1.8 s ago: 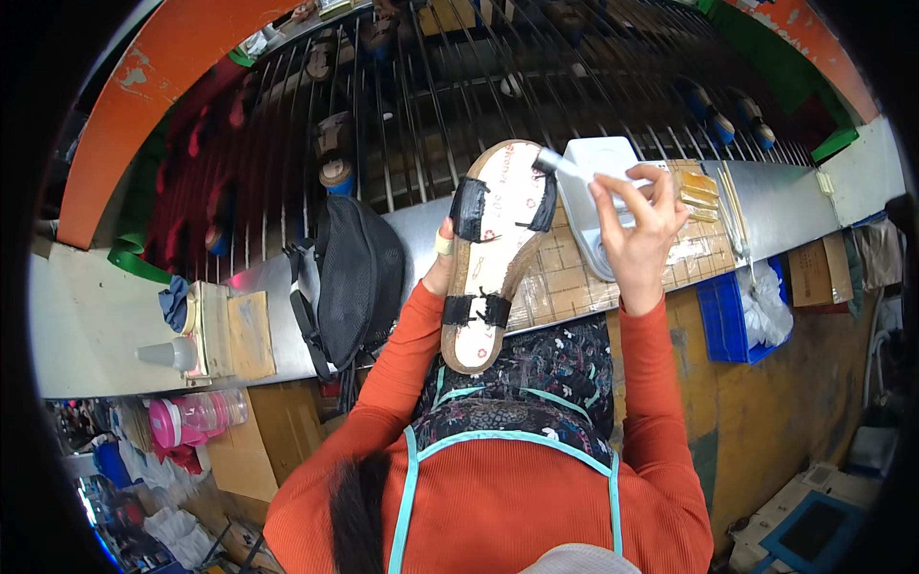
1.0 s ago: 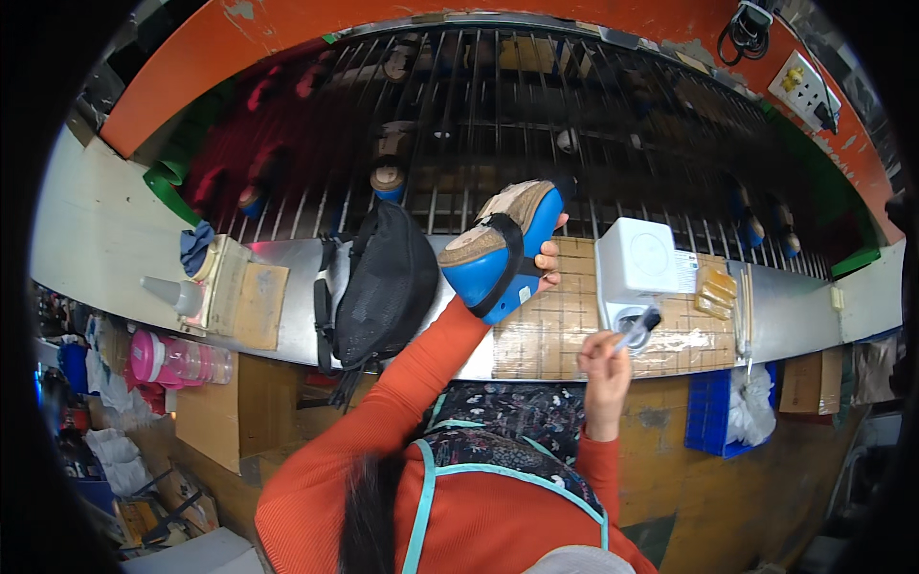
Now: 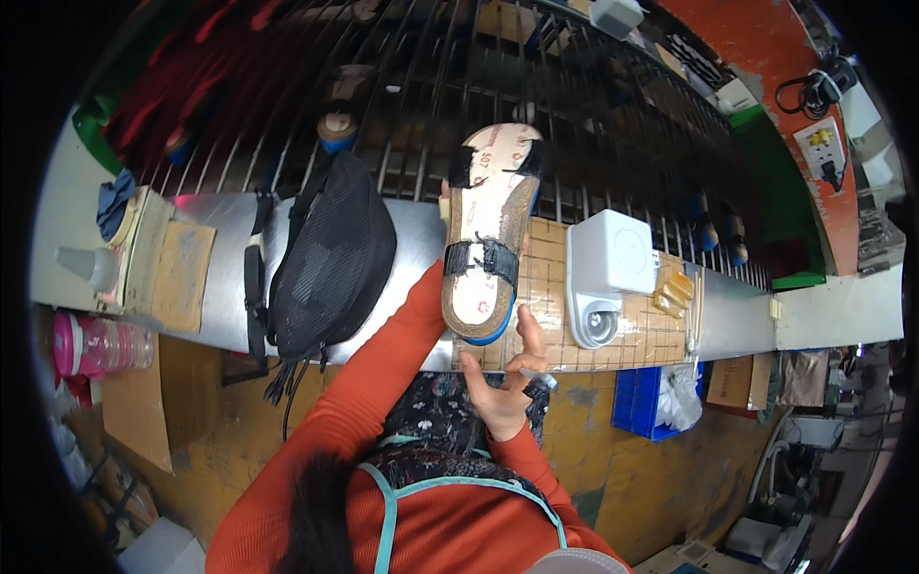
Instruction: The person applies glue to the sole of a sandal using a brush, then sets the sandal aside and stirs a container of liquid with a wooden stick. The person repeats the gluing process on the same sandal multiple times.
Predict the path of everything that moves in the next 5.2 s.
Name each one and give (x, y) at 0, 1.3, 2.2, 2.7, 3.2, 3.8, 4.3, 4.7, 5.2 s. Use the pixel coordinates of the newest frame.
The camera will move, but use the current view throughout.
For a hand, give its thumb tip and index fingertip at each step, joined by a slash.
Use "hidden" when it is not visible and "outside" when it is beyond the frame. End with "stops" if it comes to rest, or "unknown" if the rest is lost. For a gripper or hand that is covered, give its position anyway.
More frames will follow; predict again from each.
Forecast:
black-strap sandal on blue last: (490, 230) (451, 228) (461, 221) (462, 216) (467, 329) (489, 320) (487, 323) (495, 323) (495, 314)
white glue brush with black bristles: (528, 379) (549, 327) (508, 339) (529, 331) (655, 318) (594, 335) (583, 327) (585, 326) (608, 314)
left hand: (453, 184)/(522, 194) (401, 206)/(486, 211) (441, 192)/(510, 179) (414, 191)/(495, 175) (479, 326)/(502, 286) (498, 300)/(511, 292) (492, 308)/(511, 303) (489, 307)/(513, 310) (491, 300)/(510, 296)
right hand: (463, 352)/(506, 362) (484, 343)/(528, 330) (450, 339)/(487, 339) (463, 331)/(510, 329) (618, 320)/(623, 314) (593, 346)/(605, 332) (583, 343)/(599, 328) (586, 344)/(602, 331) (606, 329)/(604, 321)

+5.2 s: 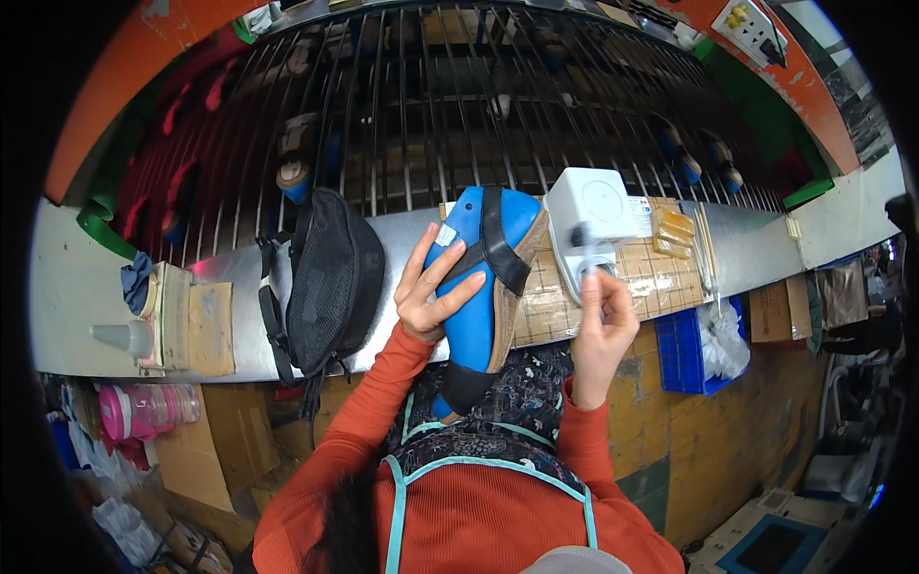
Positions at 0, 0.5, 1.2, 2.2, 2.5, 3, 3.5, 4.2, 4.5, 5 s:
black-strap sandal on blue last: (485, 294) (490, 222) (519, 205) (538, 117) stops
white glue brush with black bristles: (590, 265) (630, 262) (613, 269) (616, 133) (613, 160) (616, 165) stops
left hand: (476, 281)/(485, 271) (492, 243)/(494, 209) (464, 224)/(512, 215) (433, 187)/(485, 185) (413, 195)/(465, 188) (402, 200)/(451, 191) stops
right hand: (591, 280)/(589, 274) (609, 270)/(614, 260) (611, 237)/(625, 235) (593, 128)/(596, 123) (609, 147)/(610, 151) stops

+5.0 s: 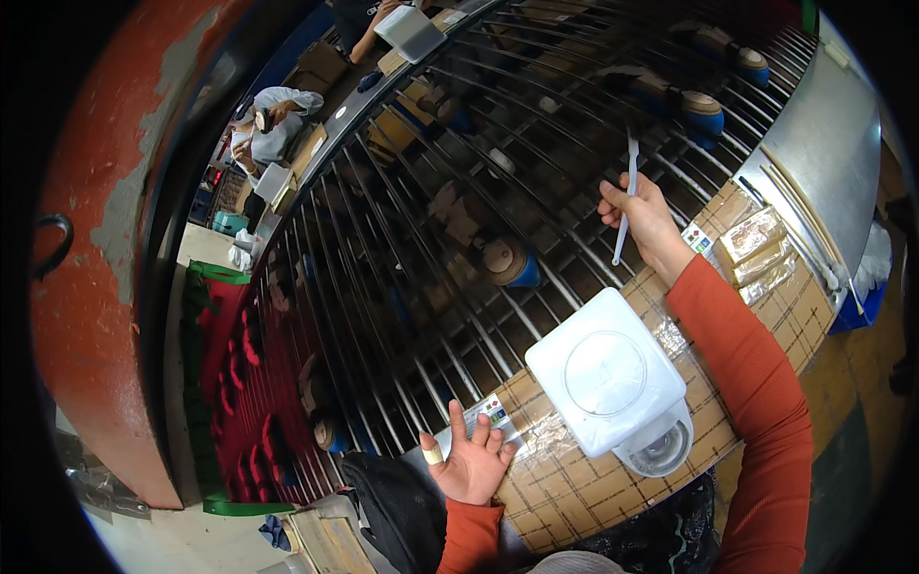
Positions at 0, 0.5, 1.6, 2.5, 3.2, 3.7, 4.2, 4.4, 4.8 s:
white glue brush with black bristles: (627, 198) (627, 200) (629, 199) (632, 204) (617, 65) (644, 69) (675, 82) (673, 79) (691, 75)
right hand: (599, 183)/(613, 183) (600, 184)/(611, 184) (602, 183)/(617, 185) (601, 189)/(614, 187) (637, 113)/(624, 71) (664, 122)/(652, 64) (675, 125)/(686, 95) (676, 125)/(684, 91) (676, 98)/(684, 89)

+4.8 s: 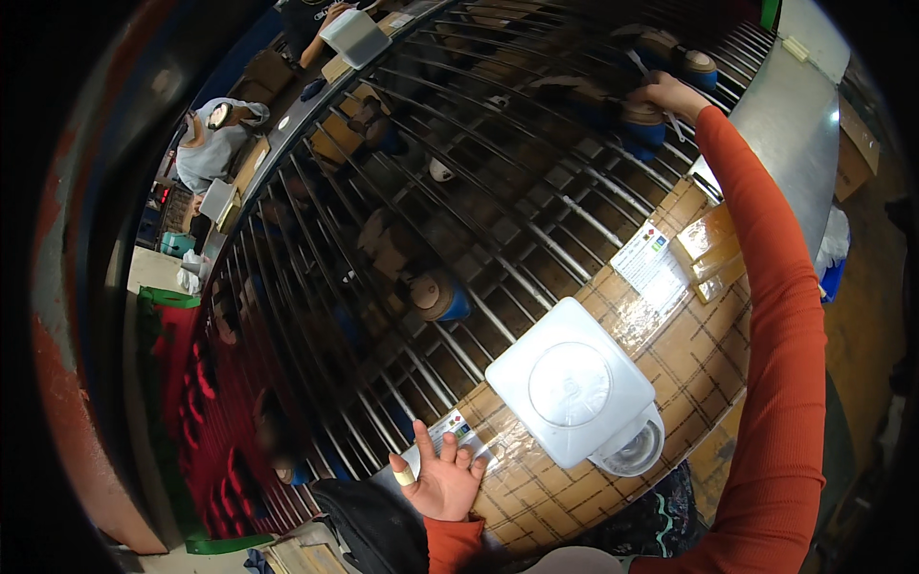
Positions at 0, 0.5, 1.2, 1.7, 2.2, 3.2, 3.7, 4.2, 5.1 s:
black-strap sandal on blue last: (606, 113) (606, 113) (606, 113) (606, 113) (606, 113) (606, 113) (606, 113) (606, 113) (559, 116)
white glue brush with black bristles: (643, 72) (627, 67) (618, 76) (600, 45) (558, 53) (510, 71) (546, 59) (505, 65) hidden
right hand: (627, 96)/(635, 86) (612, 103)/(629, 90) (612, 103)/(622, 91) (595, 76)/(595, 63) (568, 81)/(563, 64) (525, 90)/(524, 81) (553, 86)/(558, 77) (521, 88)/(520, 78) (599, 137)/(611, 98)

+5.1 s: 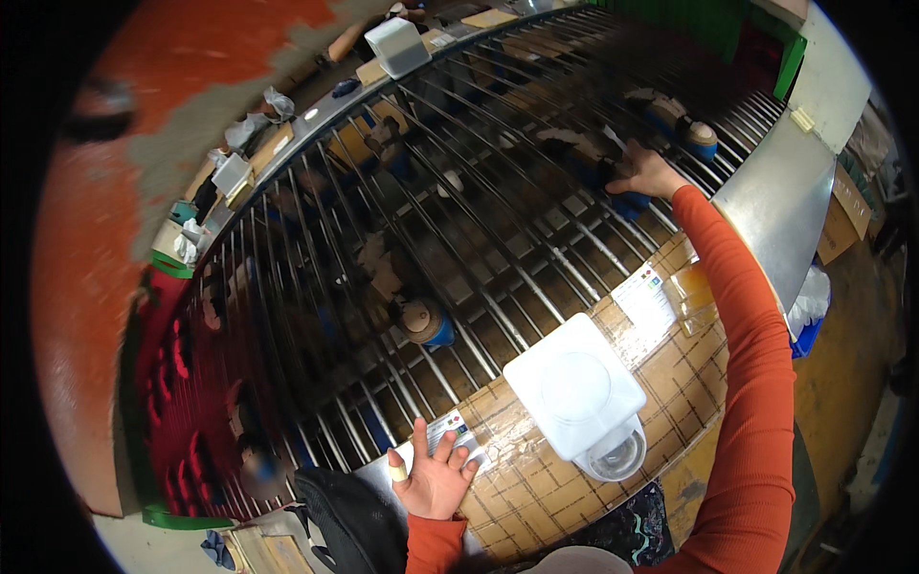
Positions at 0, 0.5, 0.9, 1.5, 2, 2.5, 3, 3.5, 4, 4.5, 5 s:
black-strap sandal on blue last: (596, 168) (705, 294) outside outside outside outside (488, 562) outside outside (470, 571) (469, 568)
white glue brush with black bristles: hidden hidden (688, 529) (659, 425) (659, 413) (663, 416) (632, 470) (528, 530) (520, 504) (526, 497) (531, 500)
left hand: (385, 452)/(417, 419) (440, 508)/(489, 448) outside/(570, 531) outside/(325, 541) outside/(337, 538) outside/(334, 536) (488, 523)/(448, 527) (471, 536)/(448, 541) (470, 538)/(450, 545) (475, 538)/(456, 544) (475, 532)/(459, 537)
right hand: (610, 188)/(625, 154) (776, 294)/(793, 286) (666, 552)/(679, 525) (658, 423)/(660, 421) (657, 418)/(660, 415) (665, 412)/(668, 412) (639, 477)/(645, 474) (538, 537)/(535, 528) (532, 509)/(528, 509) (538, 504)/(537, 497) (545, 504)/(540, 497)

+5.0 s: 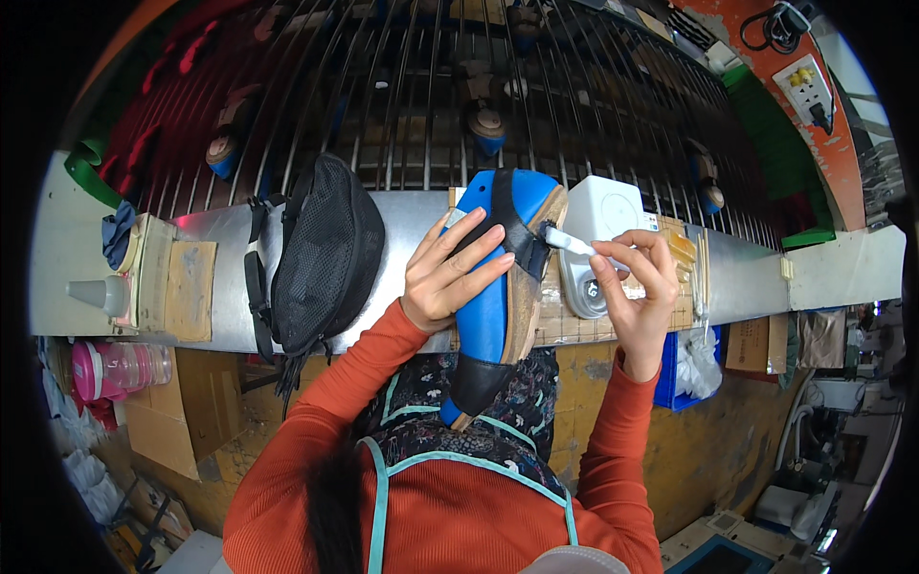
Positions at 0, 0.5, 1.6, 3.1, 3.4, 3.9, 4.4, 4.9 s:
black-strap sandal on blue last: (503, 290) (504, 291) (485, 266) (496, 268) (499, 270) (497, 261) (495, 252) (496, 247)
white glue brush with black bristles: (586, 251) (581, 258) (573, 261) (570, 270) (565, 272) (558, 282) (551, 302) (548, 317)
left hand: (496, 275)/(511, 256) (499, 274)/(512, 251) (505, 248)/(472, 209) (492, 252)/(504, 237) (494, 251)/(508, 236) (494, 239)/(505, 219) (493, 221)/(500, 199) (494, 212)/(494, 187)
right hand: (591, 261)/(598, 248) (588, 266)/(593, 251) (583, 271)/(587, 258) (569, 287)/(587, 272) (571, 286)/(583, 272) (566, 291)/(572, 277) (557, 308)/(565, 294) (559, 317)/(567, 302)

